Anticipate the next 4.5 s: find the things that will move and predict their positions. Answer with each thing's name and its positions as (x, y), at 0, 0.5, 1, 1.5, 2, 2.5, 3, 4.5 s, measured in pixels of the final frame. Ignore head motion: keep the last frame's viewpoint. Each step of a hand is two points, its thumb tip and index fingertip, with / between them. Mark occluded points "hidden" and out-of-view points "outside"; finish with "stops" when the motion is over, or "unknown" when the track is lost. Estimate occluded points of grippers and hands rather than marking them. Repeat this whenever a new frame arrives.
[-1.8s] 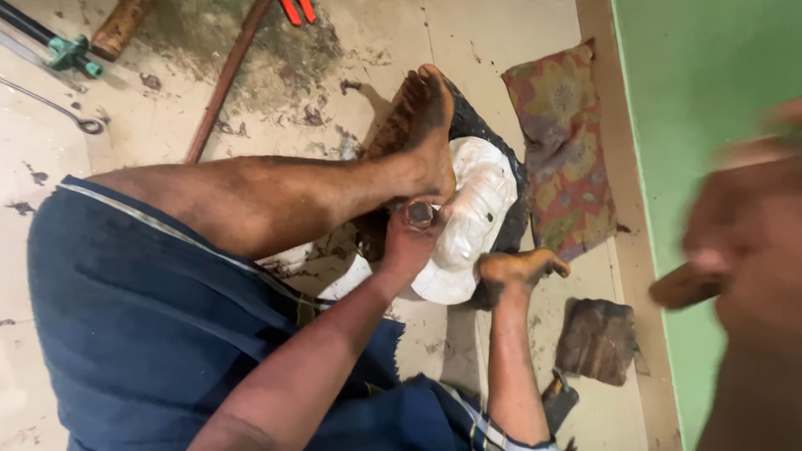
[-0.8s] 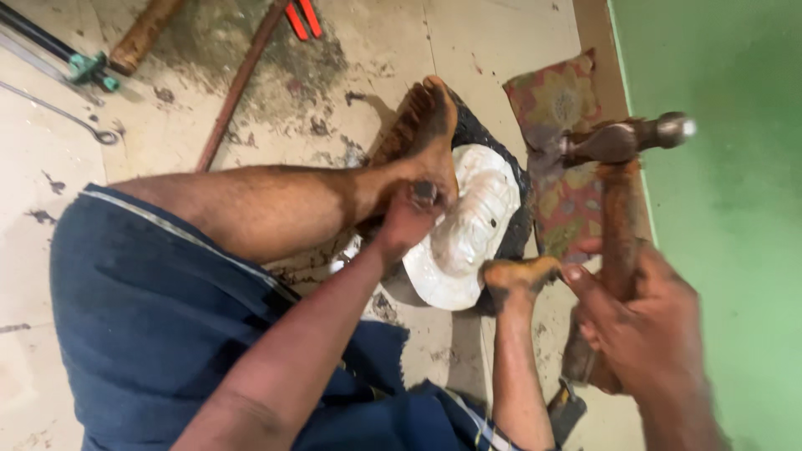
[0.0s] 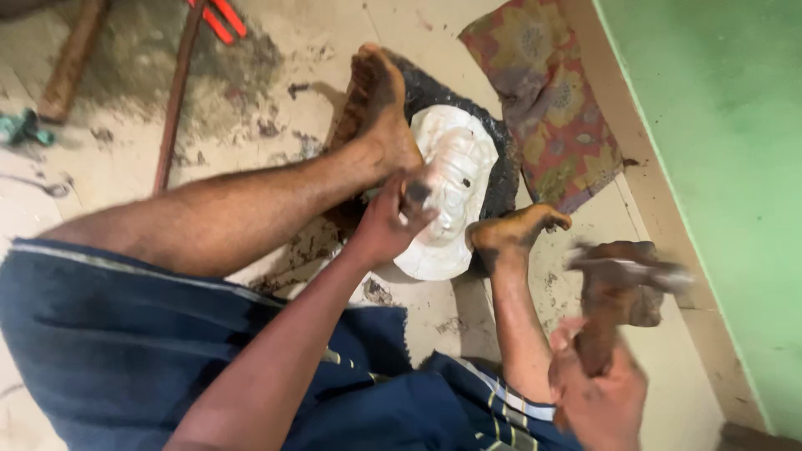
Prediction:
ball-peen hammer with wooden handle: (606, 313) (531, 337) (441, 315) (459, 358) (533, 341) (472, 257) (468, 248) (435, 280)
short wooden punch: (416, 197) (409, 264) (423, 258) (413, 265) (411, 201) (341, 186) (301, 199) (362, 257)
left hand: (436, 216)/(423, 175) (408, 256)/(427, 241) (408, 261)/(433, 245) (387, 253)/(420, 231) (435, 215)/(436, 187) (360, 170)/(359, 139) (320, 167)/(313, 145) (356, 264)/(380, 213)
right hand: (553, 334)/(559, 325) (501, 356)/(507, 358) (442, 344)/(461, 340) (442, 355)/(459, 359) (512, 363)/(506, 371) (469, 277)/(488, 277) (461, 269)/(486, 258) (427, 293)/(441, 286)

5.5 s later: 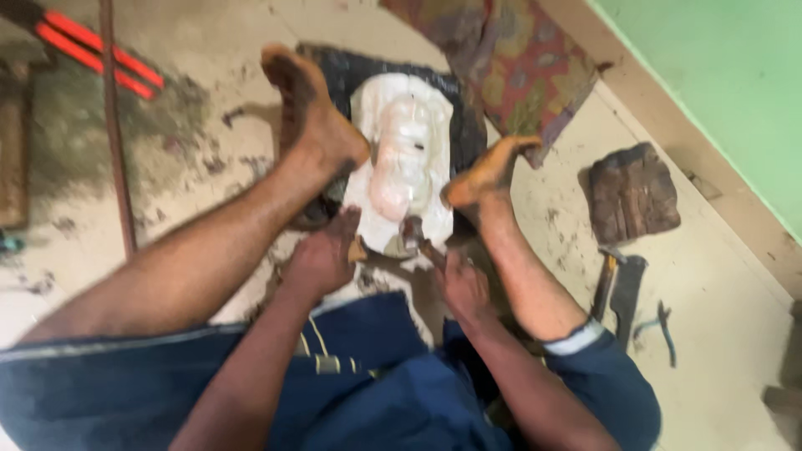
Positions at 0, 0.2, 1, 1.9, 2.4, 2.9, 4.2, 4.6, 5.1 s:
ball-peen hammer with wooden handle: (431, 253) (429, 292) (446, 246) (451, 246) (436, 256) (449, 250) (430, 266) (442, 255) (535, 309)
short wooden punch: (355, 251) (356, 250) (353, 257) (353, 256) (352, 265) (353, 265) (350, 278) (350, 248) (488, 218)
left hand: (348, 260)/(359, 209) (346, 265)/(360, 213) (347, 267)/(359, 211) (349, 267)/(355, 210) (343, 272)/(355, 211) (341, 267)/(356, 213) (341, 277)/(359, 226) (360, 259)/(364, 227) (491, 249)/(492, 212)
right hand: (436, 270)/(451, 262) (436, 281)/(446, 266) (464, 254)/(466, 250) (466, 237)/(464, 232) (460, 252)/(455, 243) (470, 242)/(466, 234) (404, 262)/(410, 254) (430, 275)/(430, 273) (506, 320)/(502, 322)

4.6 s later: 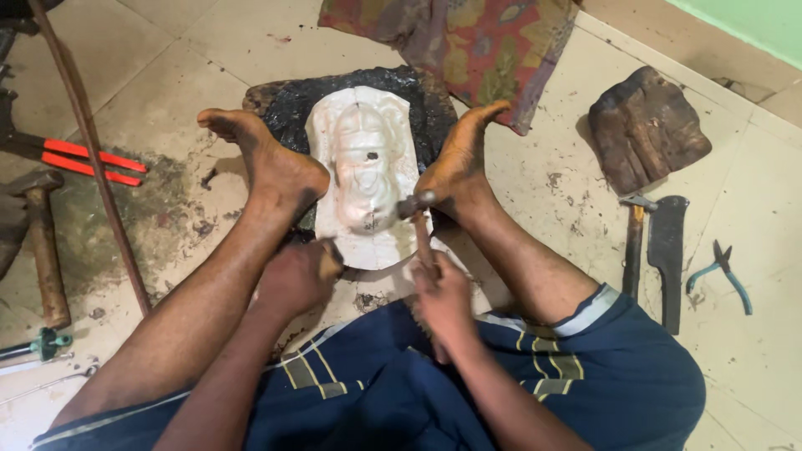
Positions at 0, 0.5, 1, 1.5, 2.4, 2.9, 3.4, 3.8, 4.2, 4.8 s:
ball-peen hammer with wooden handle: (424, 244) (528, 282) (677, 289) (599, 314) (586, 314) (484, 295) (484, 291) (567, 302) (681, 310) (516, 262)
short wooden punch: (328, 261) (463, 194) (454, 200) (456, 209) (450, 218) (446, 238) (416, 244) (458, 188) (450, 205) (435, 187)
left hand: (341, 269)/(338, 236) (471, 227)/(469, 185) (452, 232)/(453, 213) (444, 235)/(451, 216) (432, 245)/(443, 229) (431, 255)/(452, 237) (415, 261)/(432, 245) (465, 224)/(470, 189) (451, 236)/(455, 209) (446, 202)/(451, 182)
right hand: (414, 268)/(417, 265) (495, 301)/(496, 302) (582, 301)/(585, 292) (493, 306)/(493, 307) (498, 304)/(500, 301) (475, 318)/(486, 293) (473, 323)/(482, 311) (524, 319)/(534, 311) (489, 286)/(492, 279) (497, 296)/(502, 282)

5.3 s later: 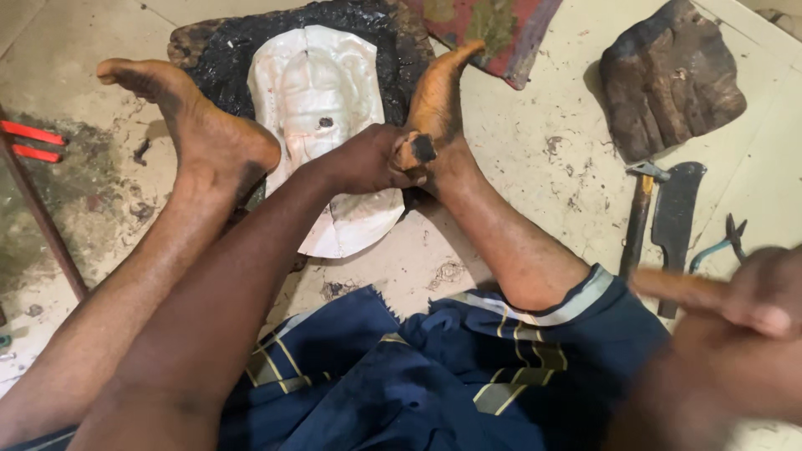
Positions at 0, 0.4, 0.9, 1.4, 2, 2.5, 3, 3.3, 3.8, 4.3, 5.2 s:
ball-peen hammer with wooden handle: (727, 298) (731, 295) (539, 182) (520, 148) (596, 127) (600, 105) (600, 123) (640, 210) (475, 175) (503, 248) outside
short wooden punch: (415, 152) (414, 157) (404, 89) (404, 122) (379, 80) (393, 113) (409, 124) (413, 137) (414, 136) (184, 140) (257, 87)
left hand: (417, 184)/(420, 150) (413, 183)/(418, 156) (412, 130)/(406, 100) (407, 161)/(415, 131) (404, 113)/(408, 91) (407, 151)/(409, 129) (411, 168)/(418, 149) (412, 176)/(418, 155) (407, 167)/(412, 145) (220, 129)/(218, 96) (285, 104)/(256, 54)
right hand: (472, 241)/(477, 217) (455, 205)/(456, 174) (515, 244)/(519, 219) (493, 220)/(493, 194) (529, 214)/(539, 182) (515, 219)/(514, 189) (527, 202)/(541, 183) (474, 217)/(481, 203) (478, 223)/(483, 212) (480, 284)/(481, 274) (357, 131)/(345, 106)

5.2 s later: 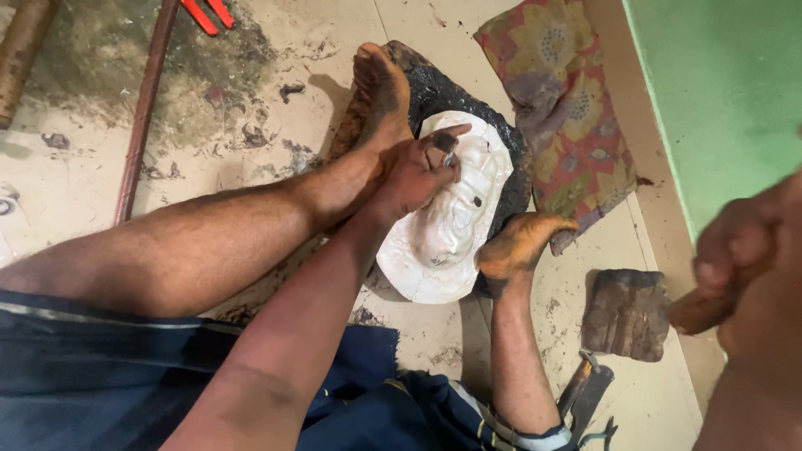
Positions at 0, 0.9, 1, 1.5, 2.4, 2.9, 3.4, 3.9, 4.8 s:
ball-peen hammer with wooden handle: (733, 294) (554, 155) (756, 247) (580, 231) (713, 176) (766, 271) (548, 375) (428, 330) (433, 293)
short wooden punch: (442, 148) (441, 167) (438, 153) (424, 155) (418, 208) (413, 194) (393, 194) (207, 279) (249, 301)
left hand: (453, 176)/(464, 132) (451, 179)/(448, 129) (451, 177)/(449, 127) (456, 161)/(448, 122) (439, 218)/(435, 202) (440, 214)/(440, 200) (424, 200)/(419, 181) (258, 268)/(247, 233) (291, 327)/(283, 283)
right hand: (494, 239)/(498, 217) (491, 243)/(492, 218) (491, 243)/(492, 218) (542, 293)/(547, 280) (505, 283)/(499, 268) (592, 285)/(603, 273) (501, 381)/(508, 367) (450, 353)/(454, 330) (469, 318)/(460, 300)

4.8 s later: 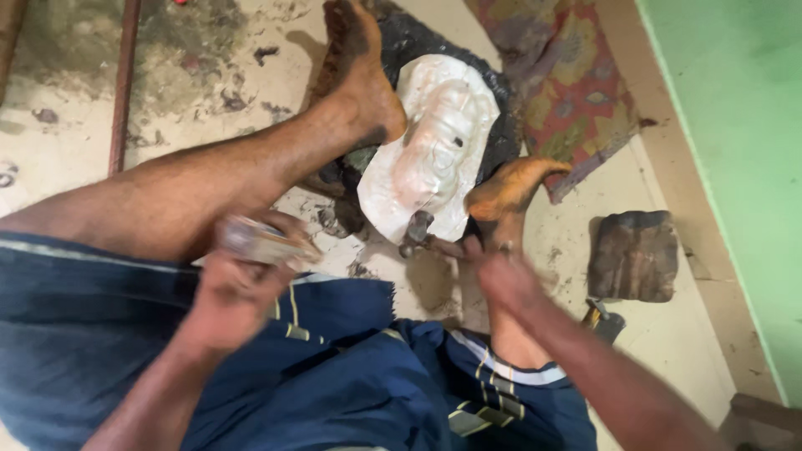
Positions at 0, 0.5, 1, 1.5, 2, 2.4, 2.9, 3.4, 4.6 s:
ball-peen hammer with wooden handle: (445, 248) (505, 371) (470, 373) (448, 363) (452, 328) (457, 331) (465, 366) (450, 358) (498, 408)
short wooden punch: (266, 243) (420, 267) (419, 258) (427, 255) (430, 262) (445, 263) (419, 260) (415, 257) (426, 252)
left hand: (306, 266)/(295, 226) (402, 266)/(440, 254) (399, 262)/(437, 249) (408, 256)/(436, 240) (413, 250)/(434, 239) (420, 256)/(438, 248) (399, 256)/(427, 246) (396, 256)/(425, 247) (407, 248)/(428, 239)
right hand: (482, 268)/(472, 253) (488, 371)/(510, 372) (465, 374)/(481, 360) (453, 303)/(473, 295) (449, 303)/(471, 299) (456, 289)/(477, 281) (464, 274)/(484, 266) (463, 282)/(481, 274) (446, 294)/(468, 290)

